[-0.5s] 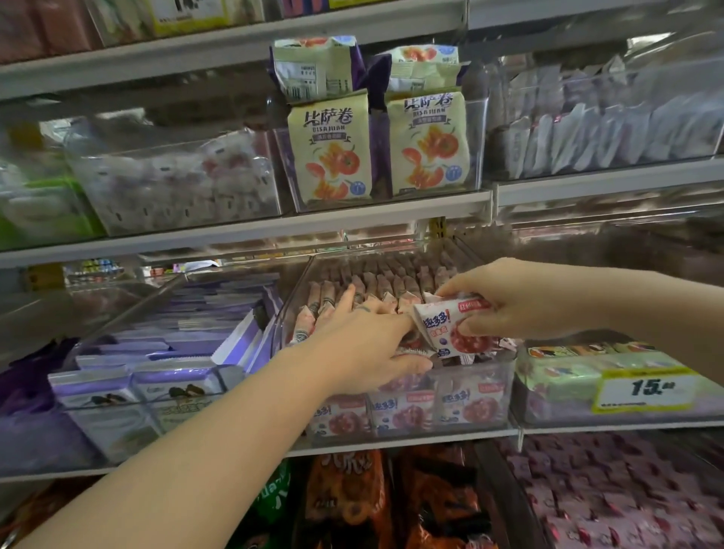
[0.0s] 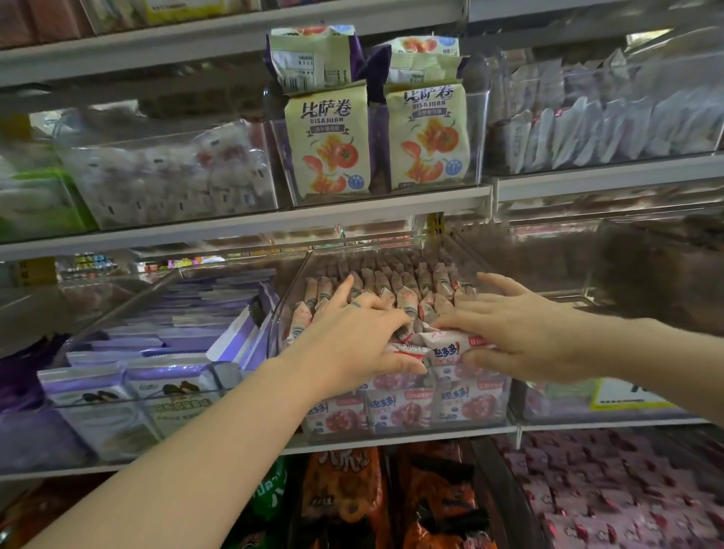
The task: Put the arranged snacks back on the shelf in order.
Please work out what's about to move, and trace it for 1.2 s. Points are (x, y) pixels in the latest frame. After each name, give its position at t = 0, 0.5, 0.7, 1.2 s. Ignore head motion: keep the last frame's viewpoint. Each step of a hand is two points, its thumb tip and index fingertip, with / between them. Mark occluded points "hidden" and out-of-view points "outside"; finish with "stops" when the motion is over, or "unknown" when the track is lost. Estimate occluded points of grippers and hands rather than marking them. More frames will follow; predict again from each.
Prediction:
left hand: (430, 362)/(408, 319) (382, 378)/(395, 330) (399, 398)/(387, 336) (421, 390)/(413, 323)
right hand: (456, 347)/(425, 320) (464, 378)/(445, 328) (433, 377)/(432, 311) (435, 374)/(422, 324)

